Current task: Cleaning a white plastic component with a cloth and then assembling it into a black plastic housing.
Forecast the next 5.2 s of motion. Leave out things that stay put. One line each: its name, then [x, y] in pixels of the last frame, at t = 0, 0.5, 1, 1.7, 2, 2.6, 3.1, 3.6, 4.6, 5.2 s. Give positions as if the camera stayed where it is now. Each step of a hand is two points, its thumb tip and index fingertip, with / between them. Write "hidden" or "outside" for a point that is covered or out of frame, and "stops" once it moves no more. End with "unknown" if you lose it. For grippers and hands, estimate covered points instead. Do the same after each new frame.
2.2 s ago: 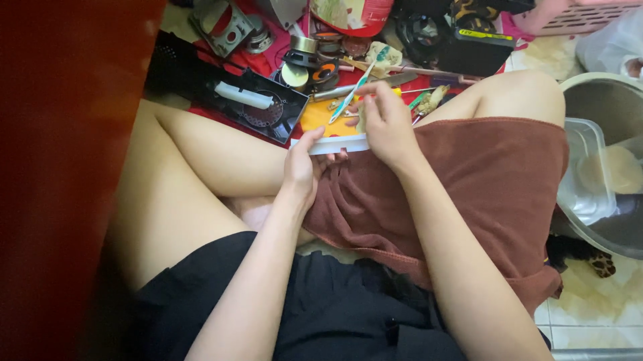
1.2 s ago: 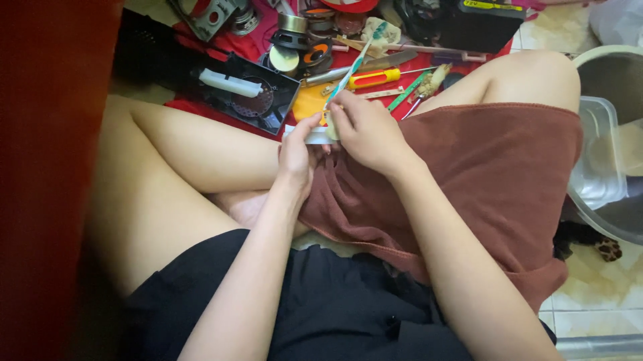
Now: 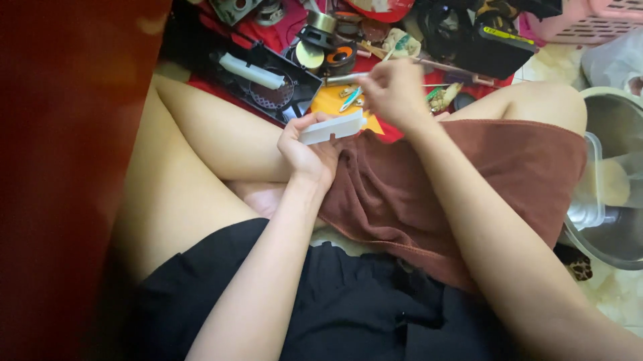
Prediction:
white plastic strip: [333, 127] [344, 152] [350, 160] [301, 138] [288, 140] hidden hidden hidden hidden hidden
black plastic speaker housing: [241, 68] [251, 72] [280, 100] [304, 98] stops
brown towel: [462, 196] [462, 196] [462, 196] [462, 196] [473, 200] [474, 189] [459, 176] [467, 186] [465, 179] [462, 182]
left hand: [306, 120]/[320, 120] [326, 126]/[343, 103] [334, 129]/[351, 111] [274, 93]/[296, 87] [243, 85]/[284, 89] [307, 108]/[325, 89] [305, 110]/[325, 94] [284, 146]/[298, 135] [259, 150]/[274, 139] [243, 148]/[259, 138]
right hand: [360, 81]/[364, 92] [323, 128]/[320, 124] [384, 98]/[395, 111] [326, 194]/[346, 141] [333, 163]/[341, 153] [344, 116]/[335, 91] [347, 95]/[354, 69] [387, 81]/[427, 56] [429, 88]/[402, 84] [428, 104]/[399, 92]

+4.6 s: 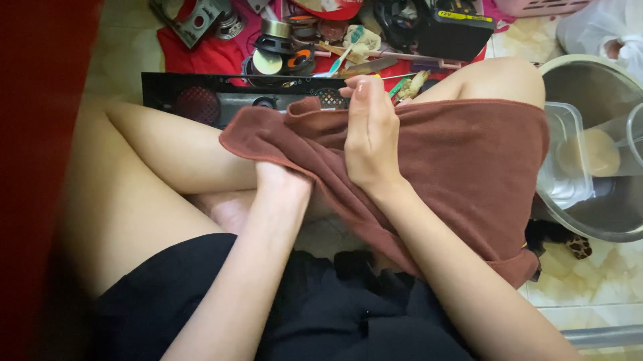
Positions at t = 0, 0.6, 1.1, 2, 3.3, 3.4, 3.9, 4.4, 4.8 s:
white plastic strip: hidden hidden hidden [228, 146] [241, 165] [236, 162] [260, 164] [251, 169] [259, 168]
brown towel: [432, 170] [429, 174] [432, 183] [438, 188] [440, 188] [443, 188] [418, 200] stops
left hand: [231, 162]/[245, 149] [215, 161]/[231, 150] [191, 124]/[214, 113] [166, 85]/[200, 79] [183, 100]/[223, 83] [152, 98]/[211, 81] [197, 107]/[258, 109] [221, 108]/[271, 120] [229, 106]/[272, 124]
right hand: [363, 86]/[343, 83] [363, 102]/[340, 91] [356, 92]/[328, 111] [331, 131]/[341, 94] [301, 201]/[275, 185] [311, 223]/[295, 229] [284, 188]/[291, 167] [252, 179]/[285, 182] [254, 193]/[289, 192]

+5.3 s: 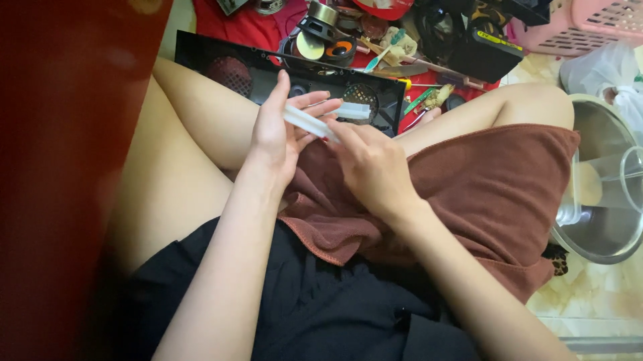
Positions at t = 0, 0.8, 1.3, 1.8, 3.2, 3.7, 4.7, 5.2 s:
white plastic strip: [312, 124] [344, 62] [313, 38] [314, 48] [325, 47] [322, 49] [329, 46] [329, 46]
black plastic speaker housing: [293, 82] [293, 82] [293, 82] [308, 79] [304, 75] [303, 77] [314, 76] [316, 77]
pair of metal speaker drivers: [315, 32] [315, 32] [315, 32] [315, 32] [315, 32] [315, 32] [310, 19] [312, 20]
left hand: [279, 70]/[324, 91] [281, 67]/[257, 52] [288, 107]/[262, 14] [273, 101]/[266, 30] [296, 110]/[278, 34] [292, 109]/[280, 36] [279, 88]/[267, 30] [280, 88]/[270, 29]
right hand: [334, 143]/[327, 124] [359, 74]/[352, 69] [326, 50]/[318, 46] [320, 57]/[312, 48] [309, 77]/[324, 41] [310, 75]/[321, 41] [333, 39]/[298, 5] [331, 42]/[291, 6]

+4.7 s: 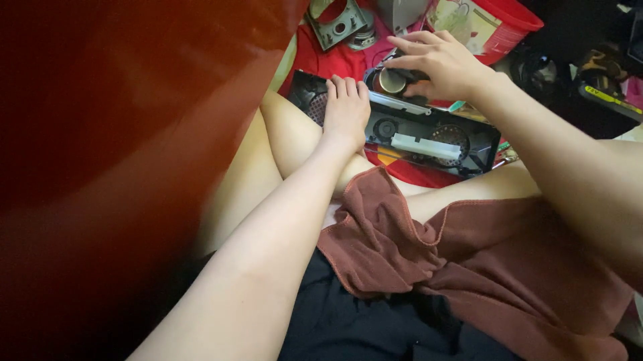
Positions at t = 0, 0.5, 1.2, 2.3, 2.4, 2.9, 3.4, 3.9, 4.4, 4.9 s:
white plastic strip: [426, 147] [426, 147] [426, 147] [426, 147] [426, 147] [426, 147] [426, 147] [426, 147] [426, 147] [467, 144]
black plastic speaker housing: [390, 124] [391, 125] [391, 130] [399, 133] [397, 133] [401, 135] [400, 134] [403, 133] [403, 118] [415, 123]
pair of metal speaker drivers: [395, 76] [397, 77] [379, 49] [399, 58] stops
orange and black speaker driver: [430, 96] [430, 96] [430, 96] [430, 96] [430, 96] [432, 101] [430, 98] [456, 43] [452, 74] [452, 74]
left hand: [354, 131]/[354, 81] [356, 131]/[357, 81] [361, 113]/[359, 84] [360, 139]/[370, 87] [359, 139]/[368, 88] [362, 138]/[374, 90] [361, 145]/[373, 88] [364, 150]/[375, 91] [385, 156]/[367, 81] [394, 160]/[377, 85]
right hand: [414, 94]/[387, 64] [411, 96]/[380, 64] [383, 64]/[389, 26] [403, 18]/outside outside [448, 97]/[456, 119] [446, 95]/[445, 106] [484, 41]/[479, 54] [513, 27]/[481, 58] [487, 133]/[491, 134]

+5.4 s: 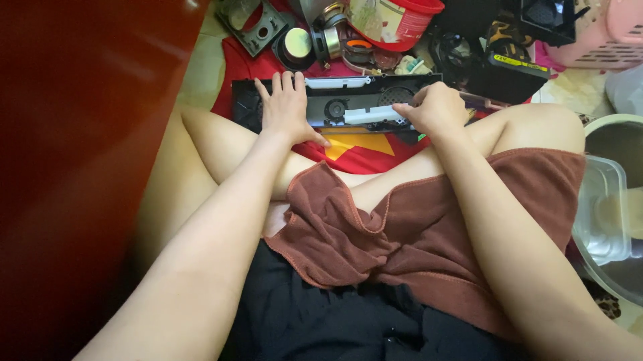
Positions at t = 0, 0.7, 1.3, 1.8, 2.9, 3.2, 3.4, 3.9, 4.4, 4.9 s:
white plastic strip: [375, 115] [379, 116] [383, 96] [359, 117] [346, 128] [343, 130] [346, 127] [328, 125] [314, 121] [309, 122]
left hand: [324, 141]/[298, 74] [324, 141]/[301, 76] [344, 145]/[308, 73] [342, 136]/[335, 123] [342, 130]/[336, 130] [342, 130]/[337, 128] [343, 130]/[337, 127] [283, 90]/[278, 91] [289, 150]/[272, 66] [290, 146]/[270, 80]
right hand: [399, 108]/[416, 105] [401, 113]/[402, 111] [409, 97]/[408, 94] [372, 105]/[373, 109] [346, 136]/[344, 129] [343, 134]/[342, 128] [350, 131]/[346, 123] [346, 128]/[341, 120] [335, 126]/[328, 116] [334, 125]/[322, 118]

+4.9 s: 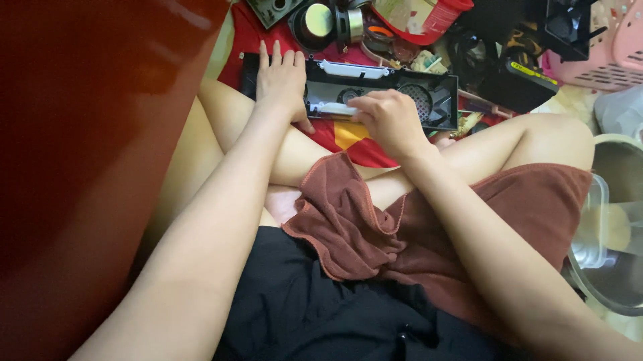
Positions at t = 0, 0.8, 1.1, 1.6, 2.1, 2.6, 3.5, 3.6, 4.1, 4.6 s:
white plastic strip: [337, 108] [319, 114] [367, 118] [367, 122] [317, 116] stops
right hand: [362, 115]/[351, 106] [323, 131]/[323, 94] [320, 142]/[318, 109] [327, 146]/[317, 113] [323, 84]/[341, 52] [328, 58]/[355, 37] [322, 56]/[365, 29] [318, 52]/[358, 20] [324, 45]/[351, 19] [315, 53]/[343, 27]

